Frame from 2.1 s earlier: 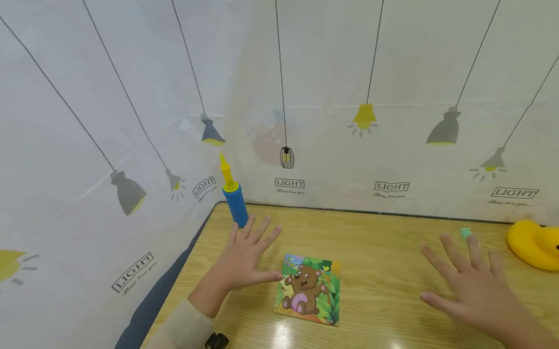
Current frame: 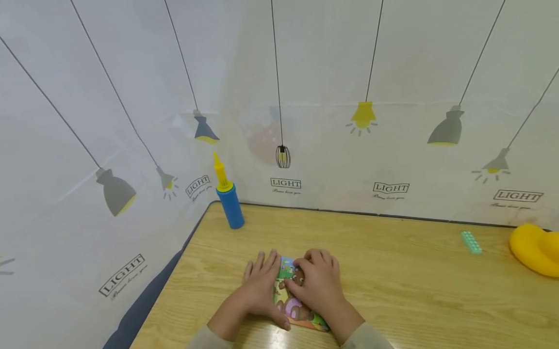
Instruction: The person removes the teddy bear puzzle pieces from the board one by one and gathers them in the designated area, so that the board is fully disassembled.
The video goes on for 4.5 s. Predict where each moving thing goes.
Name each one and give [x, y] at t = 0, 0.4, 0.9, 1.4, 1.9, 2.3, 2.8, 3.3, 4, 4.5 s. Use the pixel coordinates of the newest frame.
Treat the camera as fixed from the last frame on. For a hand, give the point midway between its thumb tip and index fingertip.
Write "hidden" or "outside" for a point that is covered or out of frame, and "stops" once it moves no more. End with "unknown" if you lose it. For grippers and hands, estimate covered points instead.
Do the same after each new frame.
puzzle piece with blue sky and green trees: [287, 269] [287, 269] [289, 269] [289, 269] [289, 268] [291, 268] [324, 267] [357, 269] stops
right hand: [289, 268] [288, 270] [288, 269] [288, 268] [288, 267] [295, 265] [328, 265] [358, 268] [361, 262] [362, 258]

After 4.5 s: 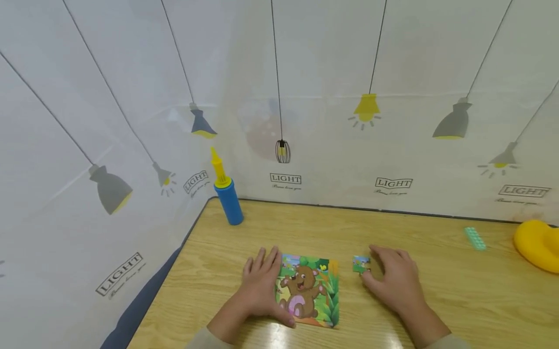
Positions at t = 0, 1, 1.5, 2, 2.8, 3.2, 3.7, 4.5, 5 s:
right hand: [364, 255] [318, 262] [308, 267] [307, 269] [306, 270] [306, 269] [307, 267] [308, 265] [313, 263]

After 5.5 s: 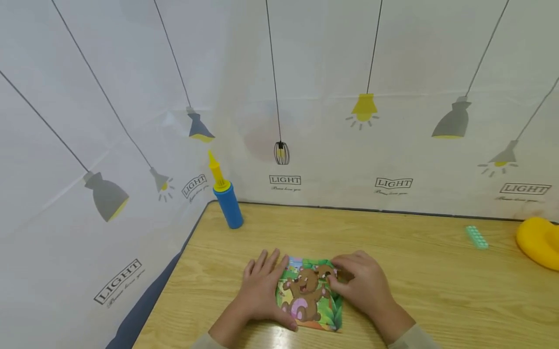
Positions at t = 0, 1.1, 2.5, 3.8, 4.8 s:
puzzle piece with bear's forehead and ears: [325, 269] [392, 270] stops
right hand: [328, 264] [393, 268] [388, 264] [326, 270] [325, 268]

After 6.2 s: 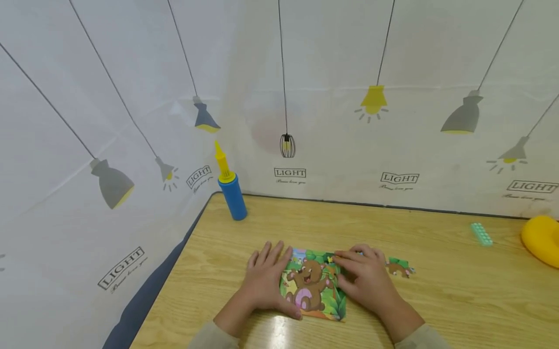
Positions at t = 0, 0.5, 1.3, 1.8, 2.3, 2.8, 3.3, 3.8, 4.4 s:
puzzle piece with green leaves and yellow butterfly: [333, 267] [336, 266] [380, 276] [419, 274] [435, 272] stops
right hand: [334, 261] [340, 265] [379, 276] [417, 274] [431, 270] [430, 269] [432, 269] [432, 267] [420, 258]

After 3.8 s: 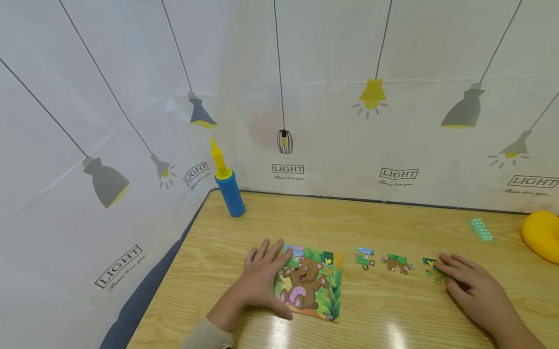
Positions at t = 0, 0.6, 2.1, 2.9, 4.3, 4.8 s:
right hand: [431, 264] [419, 255] [304, 268] [295, 272] stops

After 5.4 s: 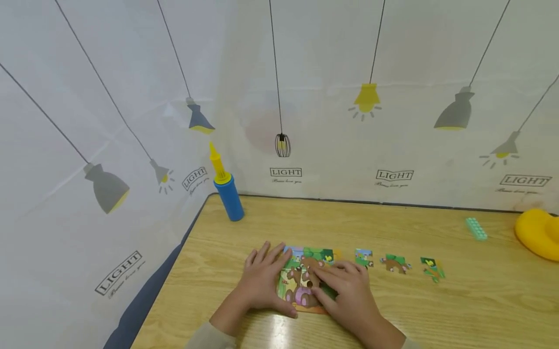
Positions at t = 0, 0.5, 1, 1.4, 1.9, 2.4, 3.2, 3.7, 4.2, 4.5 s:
puzzle piece with bear's arm on pale yellow: [305, 277] [338, 287] [364, 287] [365, 289] [370, 291] stops
right hand: [311, 275] [338, 285] [362, 284] [363, 286] [362, 286] [359, 281] [328, 278] [312, 272] stops

